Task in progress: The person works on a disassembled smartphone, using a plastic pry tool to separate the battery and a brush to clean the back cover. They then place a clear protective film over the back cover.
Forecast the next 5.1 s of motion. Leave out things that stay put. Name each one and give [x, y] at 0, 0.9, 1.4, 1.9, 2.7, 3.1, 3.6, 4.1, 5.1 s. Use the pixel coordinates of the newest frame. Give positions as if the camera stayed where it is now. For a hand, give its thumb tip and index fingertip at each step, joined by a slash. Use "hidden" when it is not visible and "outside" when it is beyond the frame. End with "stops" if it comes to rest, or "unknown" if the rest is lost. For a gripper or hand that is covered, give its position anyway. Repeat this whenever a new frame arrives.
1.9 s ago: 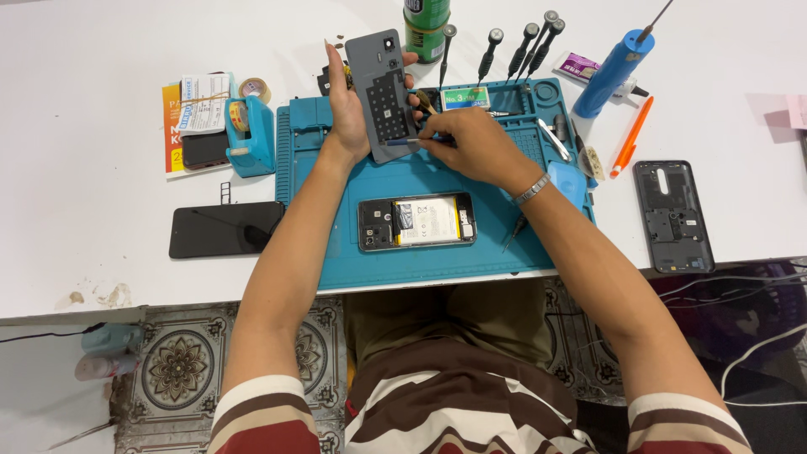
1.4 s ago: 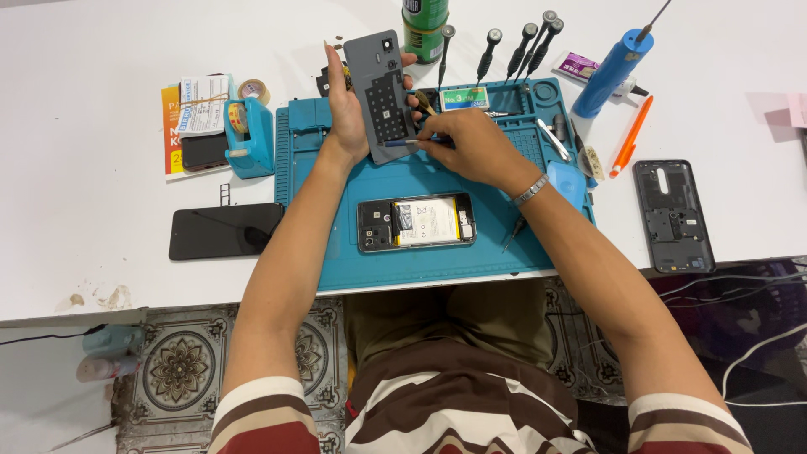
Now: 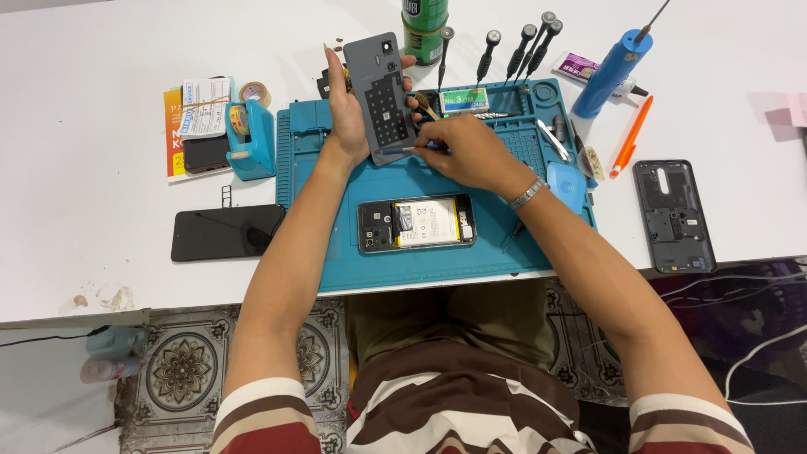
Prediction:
dark gray phone back cover with two camera rings: [382, 98] [382, 99] [383, 98] [382, 98] [384, 98] [386, 99] [396, 106] stops
thin dark blue pry tool: [420, 148] [422, 143] [423, 140] [422, 143] [422, 145] [415, 121] [421, 116] stops
left hand: [323, 52]/[414, 57] [324, 52]/[415, 56] [325, 50]/[415, 55] [326, 51]/[414, 57] [327, 51]/[415, 56] [329, 53]/[418, 59] [339, 61]/[432, 71] [342, 60]/[432, 70] [349, 62]/[434, 71]
right hand: [416, 157]/[423, 151] [418, 150]/[427, 148] [418, 147]/[433, 147] [416, 149]/[433, 149] [418, 150]/[433, 149] [417, 129]/[428, 126] [420, 121]/[432, 123] stops

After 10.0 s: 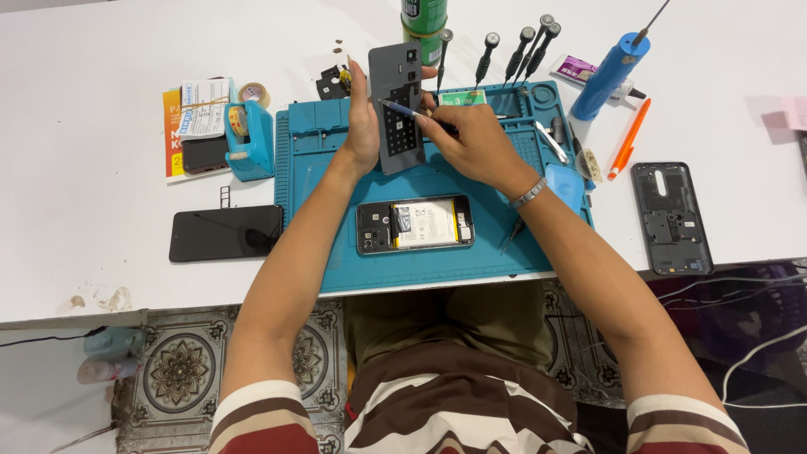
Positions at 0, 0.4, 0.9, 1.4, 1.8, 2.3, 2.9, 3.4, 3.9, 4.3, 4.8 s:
thin dark blue pry tool: [420, 116] [419, 115] [422, 116] [423, 115] [452, 96] [459, 96] [466, 99] [465, 100] stops
left hand: [349, 65]/[432, 75] [349, 67]/[432, 75] [353, 68]/[433, 77] [354, 61]/[434, 71] [352, 62]/[432, 68] [354, 66]/[433, 71] [363, 56]/[444, 67] [363, 58]/[444, 65] [362, 61]/[438, 67] stops
right hand: [420, 122]/[434, 140] [420, 120]/[432, 137] [419, 120]/[428, 132] [420, 116]/[429, 123] [448, 98]/[460, 108] [462, 92]/[469, 107] [459, 98]/[481, 118] [461, 99]/[483, 114] [460, 101]/[480, 114] [455, 103]/[474, 110] [453, 104]/[475, 111]

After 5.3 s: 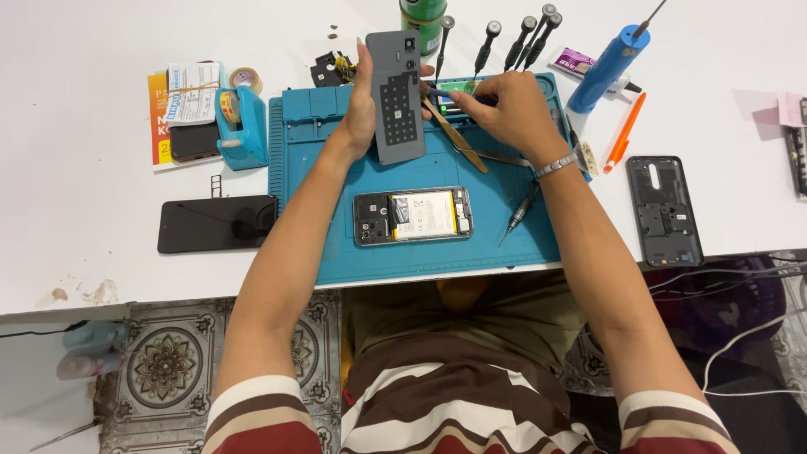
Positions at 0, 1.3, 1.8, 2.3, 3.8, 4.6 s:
dark gray phone back cover with two camera rings: [396, 97] [341, 68] [339, 59] [366, 71] [341, 66] [329, 61]
thin dark blue pry tool: [462, 96] [449, 91] [442, 75] [445, 72] [437, 79] [412, 105]
wooden-handled brush: [455, 137] [443, 86] [435, 92] [436, 88] [428, 94] [408, 120]
left hand: [360, 48]/[427, 54] [347, 27]/[349, 33] [313, 12]/[334, 24] [350, 25]/[367, 50] [287, 32]/[356, 14] [253, 50]/[328, 22]
right hand: [451, 95]/[473, 105] [450, 103]/[461, 116] [444, 94]/[455, 110] [446, 88]/[458, 106] [438, 95]/[447, 111] [420, 117]/[434, 127]

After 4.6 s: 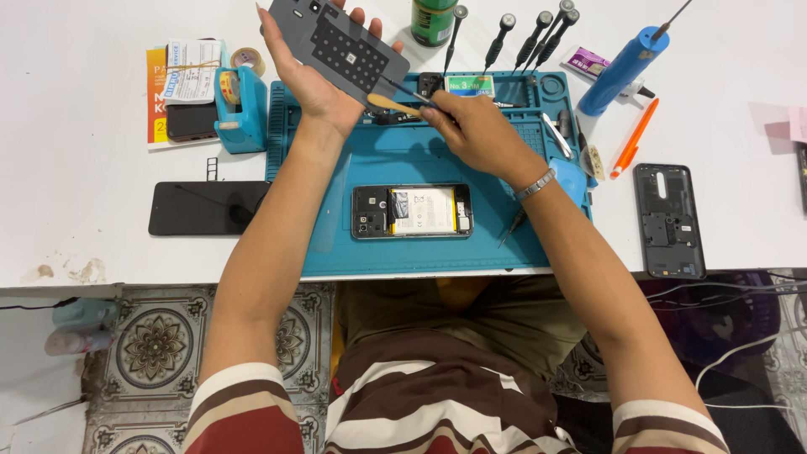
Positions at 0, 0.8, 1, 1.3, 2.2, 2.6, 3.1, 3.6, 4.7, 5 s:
dark gray phone back cover with two camera rings: [337, 45] [345, 54] [361, 56] [366, 62] [376, 65] [380, 67] [389, 70] [392, 74] [401, 78] [399, 73]
thin dark blue pry tool: [420, 97] [435, 79] [417, 100] [434, 74] [442, 66] [445, 65] [428, 72] [416, 90] [462, 44] [457, 48]
wooden-handled brush: [415, 112] [428, 89] [411, 111] [428, 85] [433, 79] [433, 76] [421, 83] [405, 102] [450, 58] [444, 61]
left hand: [259, 28]/[338, 5] [255, 46]/[352, 2] [280, 47]/[370, 11] [288, 42]/[380, 15] [299, 39]/[393, 21] [307, 39]/[399, 23] [320, 39]/[410, 28] [328, 40]/[416, 38] [361, 31]/[433, 60] [353, 32]/[432, 60]
right hand: [427, 110]/[440, 121] [437, 96]/[449, 109] [424, 110]/[435, 124] [439, 93]/[449, 108] [443, 84]/[454, 105] [443, 83]/[450, 100] [435, 90]/[443, 107] [421, 104]/[433, 117] [463, 66]/[464, 88] [459, 67]/[466, 93]

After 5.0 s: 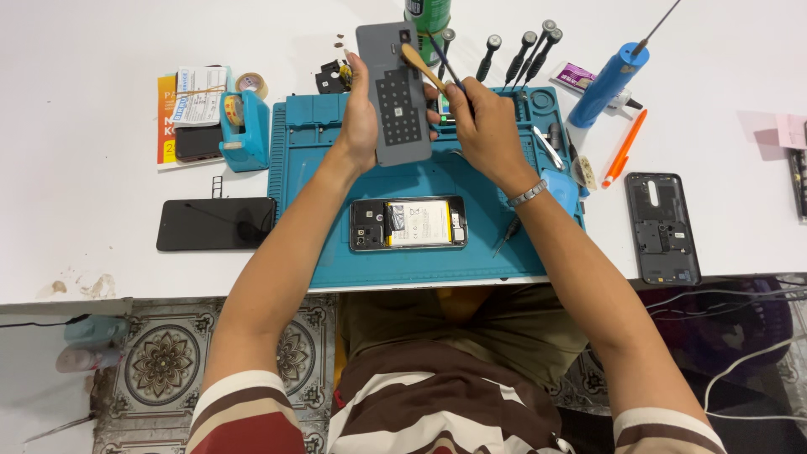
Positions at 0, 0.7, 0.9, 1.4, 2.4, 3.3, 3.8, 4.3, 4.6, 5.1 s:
dark gray phone back cover with two camera rings: [395, 93] [419, 119] [423, 121] [404, 87] [423, 100] [396, 95] [405, 109] [424, 85] [423, 118] [417, 138]
thin dark blue pry tool: [449, 68] [433, 89] [465, 67] [478, 49] [459, 79] [445, 115] [460, 84] [469, 59] [452, 84] [446, 108]
wooden-handled brush: [436, 81] [423, 100] [449, 72] [460, 60] [442, 81] [448, 133] [469, 156] [469, 156] hidden hidden
left hand: [349, 57]/[426, 80] [363, 70]/[447, 105] [381, 75]/[452, 110] [411, 71]/[407, 64] [428, 91]/[424, 66] [381, 58]/[366, 30] [366, 49]/[372, 54] [350, 50]/[374, 52] [368, 52]/[357, 15] [390, 242]/[354, 179]
right hand: [451, 85]/[460, 110] [439, 99]/[450, 120] [461, 76]/[470, 104] [472, 71]/[478, 100] [456, 86]/[465, 110] [448, 121]/[455, 132] [454, 98]/[456, 111] [467, 77]/[475, 106] [452, 98]/[470, 118] [440, 116]/[456, 125]

